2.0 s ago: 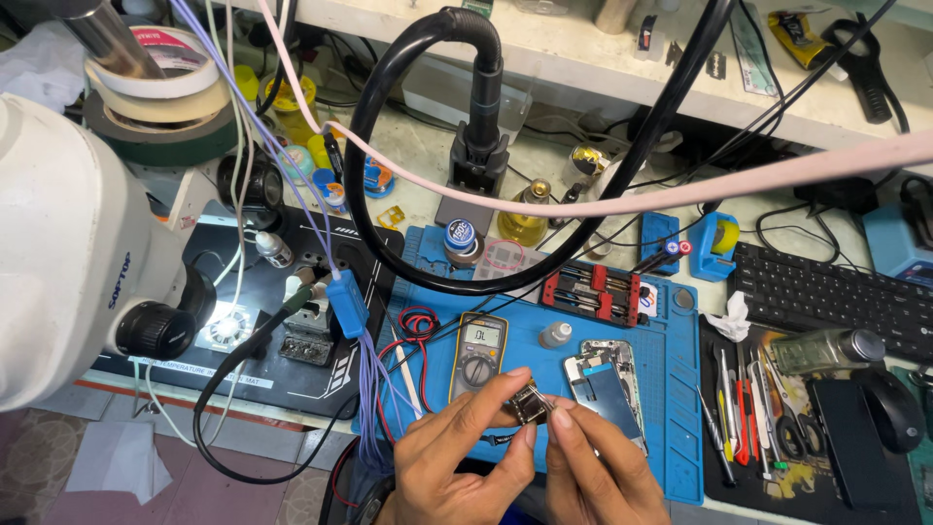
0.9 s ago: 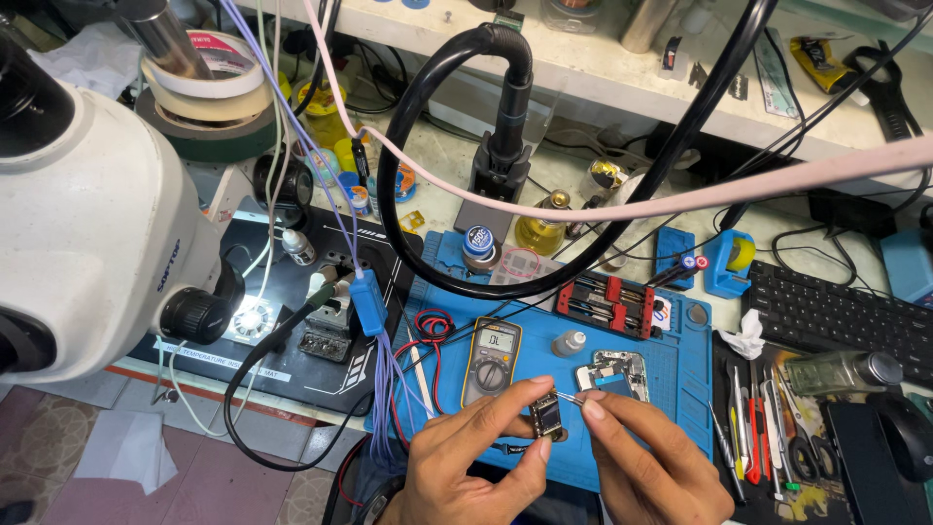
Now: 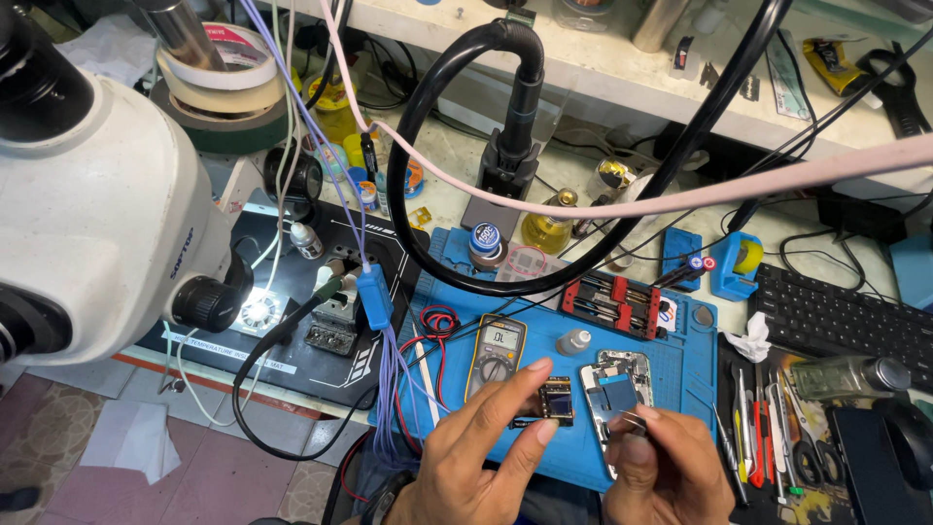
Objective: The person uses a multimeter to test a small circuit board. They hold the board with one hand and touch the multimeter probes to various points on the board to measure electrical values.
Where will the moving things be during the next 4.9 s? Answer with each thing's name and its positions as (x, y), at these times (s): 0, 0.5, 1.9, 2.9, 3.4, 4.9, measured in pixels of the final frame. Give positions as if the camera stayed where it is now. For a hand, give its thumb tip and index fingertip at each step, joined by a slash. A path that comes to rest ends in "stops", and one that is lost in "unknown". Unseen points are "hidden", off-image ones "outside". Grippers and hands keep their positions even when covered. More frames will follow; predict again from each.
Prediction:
small phone circuit board: (557, 401) (588, 408) (591, 398) (581, 414) (578, 417) (584, 433)
curved metal tweezers: (620, 417) (642, 419) (613, 418) (598, 430) (595, 432) (601, 441)
left hand: (558, 434)/(542, 365) (587, 444)/(566, 369) (589, 426)/(571, 366) (581, 439)/(557, 375) (576, 440)/(555, 381) (579, 448)/(559, 402)
right hand: (634, 430)/(657, 409) (641, 446)/(668, 425) (612, 434)/(630, 421) (597, 443)/(616, 439) (593, 447)/(612, 440) (598, 452)/(617, 448)

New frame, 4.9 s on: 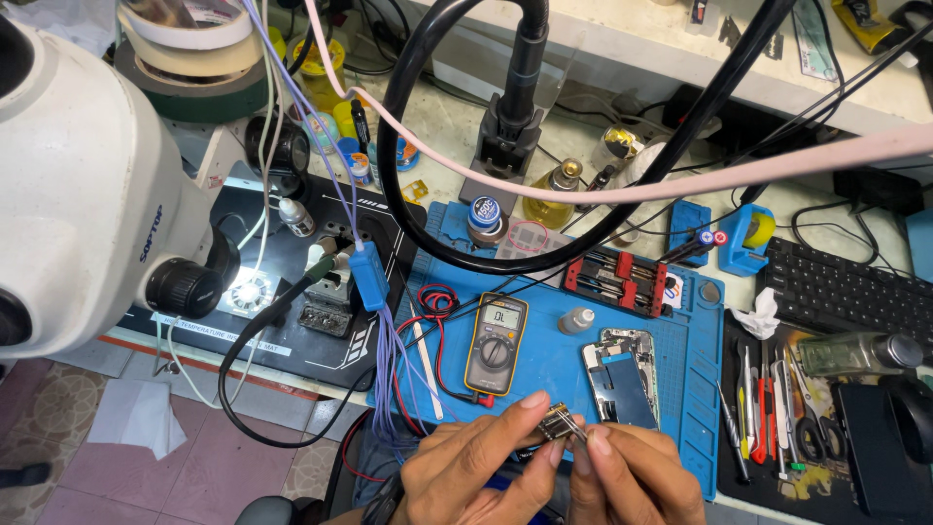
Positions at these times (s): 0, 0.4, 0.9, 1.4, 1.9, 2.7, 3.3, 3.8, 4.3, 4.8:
small phone circuit board: (557, 424) (557, 425) (557, 424) (557, 424) (550, 411) (548, 405) (549, 400) (543, 389) (532, 361) (535, 370)
curved metal tweezers: (577, 430) (577, 430) (577, 430) (578, 430) (569, 416) (567, 407) (570, 395) (565, 383) (551, 356) (558, 359)
left hand: (552, 438)/(531, 392) (553, 440)/(532, 394) (555, 440)/(532, 394) (554, 440)/(533, 395) (551, 433)/(528, 384) (549, 429)/(526, 381) (547, 421)/(525, 373) (544, 414)/(523, 363) (533, 387)/(510, 330) (535, 394)/(515, 336)
right hand: (575, 441)/(592, 438) (573, 443)/(592, 438) (573, 443)/(592, 439) (571, 442)/(590, 437) (567, 432)/(586, 424) (567, 432)/(580, 411) (576, 423)/(587, 404) (581, 417)/(580, 389) (568, 380)/(568, 359) (567, 386)/(574, 362)

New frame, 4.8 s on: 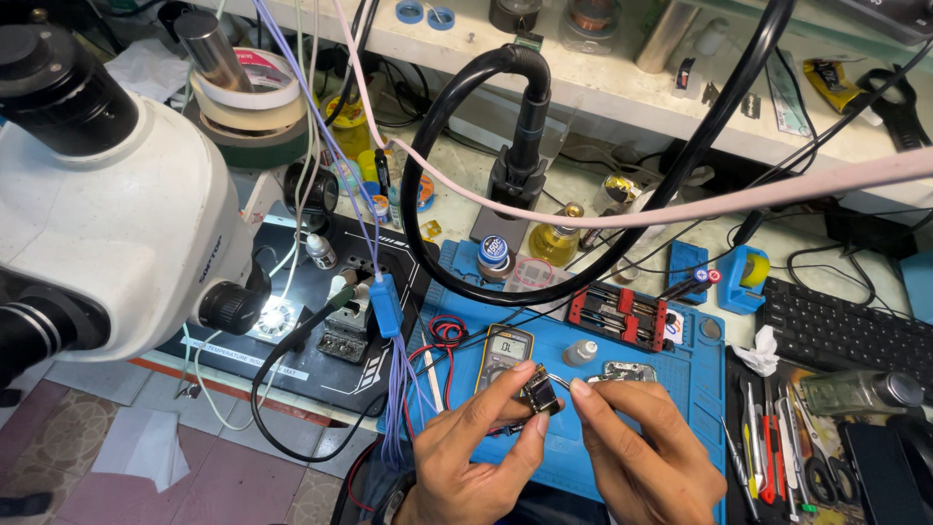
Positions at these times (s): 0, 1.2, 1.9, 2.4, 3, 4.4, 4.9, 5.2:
small phone circuit board: (541, 394) (544, 403) (544, 401) (545, 406) (547, 407) (542, 412) (548, 426) (549, 426)
curved metal tweezers: (563, 384) (567, 403) (566, 400) (572, 409) (572, 407) (571, 397) (580, 408) (581, 405)
left hand: (542, 418)/(522, 360) (542, 431)/(522, 367) (544, 425)/(523, 367) (546, 431)/(528, 376) (546, 431)/(528, 376) (538, 444)/(524, 377) (539, 453)/(531, 387) (541, 453)/(534, 387)
right hand: (571, 411)/(577, 385) (575, 427)/(587, 408) (571, 414)/(588, 398) (576, 426)/(593, 412) (576, 424)/(594, 409) (591, 418)/(594, 388) (619, 435)/(606, 395) (620, 426)/(610, 389)

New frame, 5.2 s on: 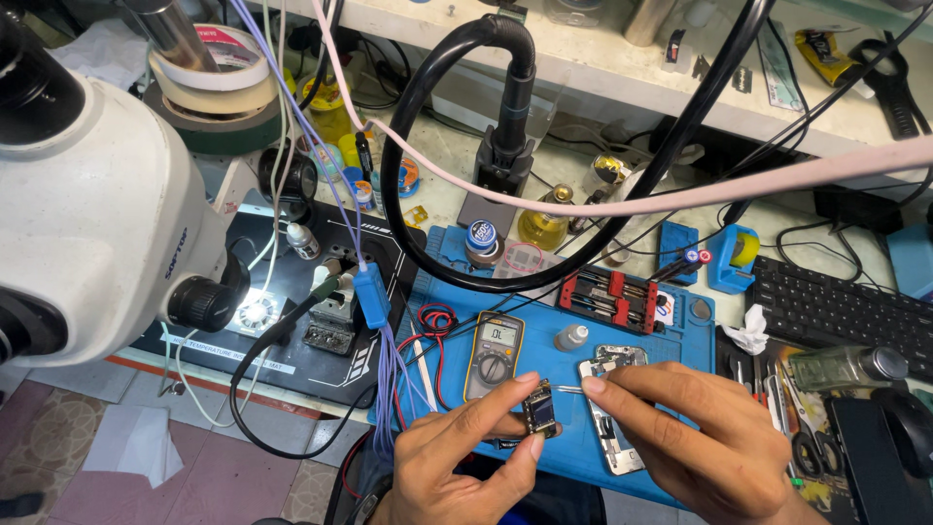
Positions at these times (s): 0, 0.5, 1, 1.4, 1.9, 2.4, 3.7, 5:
curved metal tweezers: (573, 389) (572, 384) (570, 396) (566, 391) (564, 391) (565, 393) (565, 419) (563, 414)
right hand: (613, 408)/(602, 372) (608, 412)/(597, 372) (599, 425)/(592, 397) (591, 417)/(589, 395) (591, 416)/(586, 393) (585, 414)/(586, 394) (568, 438)/(585, 426) (565, 433)/(583, 422)

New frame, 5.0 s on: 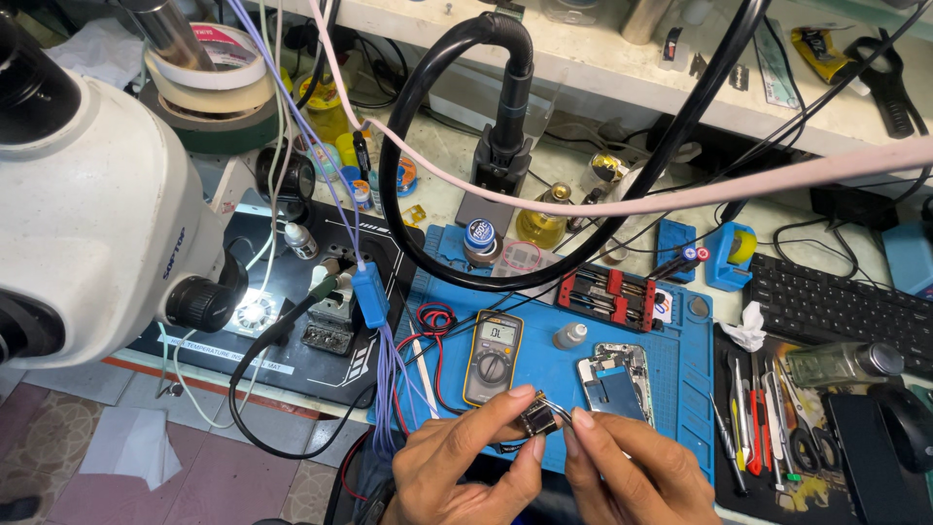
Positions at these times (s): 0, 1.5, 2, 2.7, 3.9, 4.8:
right hand: (565, 433)/(582, 421) (570, 430)/(579, 411) (563, 430)/(574, 413) (549, 431)/(562, 417) stops

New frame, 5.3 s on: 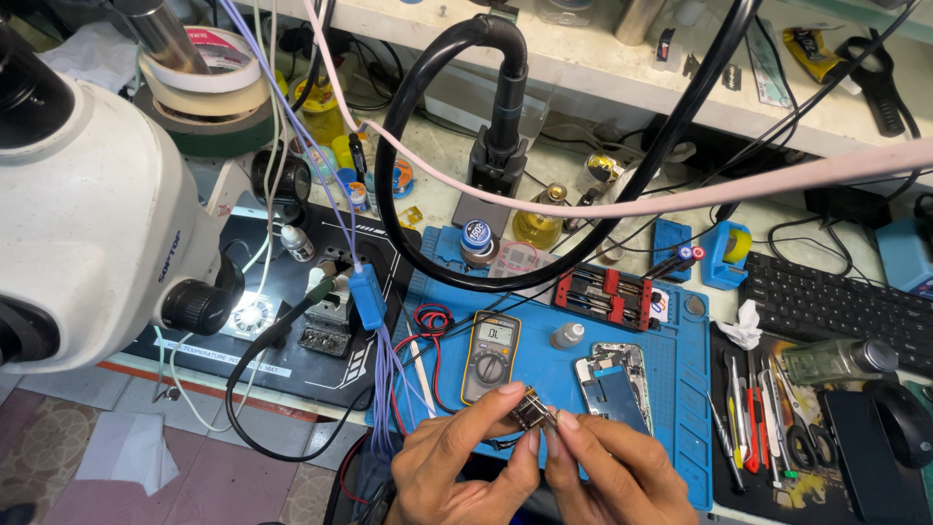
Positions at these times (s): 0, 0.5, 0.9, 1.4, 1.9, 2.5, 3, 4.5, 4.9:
small phone circuit board: (529, 410) (528, 409) (529, 405) (533, 410) (552, 459) (555, 470) (556, 473) (561, 493) (530, 400)
curved metal tweezers: (548, 414) (547, 413) (550, 408) (624, 426) (599, 432) (597, 443) (599, 447) (605, 458) hidden
left hand: (534, 434)/(508, 383) (534, 434)/(507, 383) (529, 427)/(506, 375) (529, 443)/(518, 371) (532, 498)/(543, 403) (534, 511)/(551, 413) (534, 514)/(556, 418) outside/(568, 438) (529, 432)/(520, 357)
right hand: (546, 436)/(563, 421) (547, 435)/(563, 420) (552, 430)/(565, 411) (628, 429)/(641, 404) (620, 433)/(622, 414) (619, 434)/(628, 423) (612, 435)/(625, 424) (612, 445)/(627, 428) (711, 382)/(725, 373)

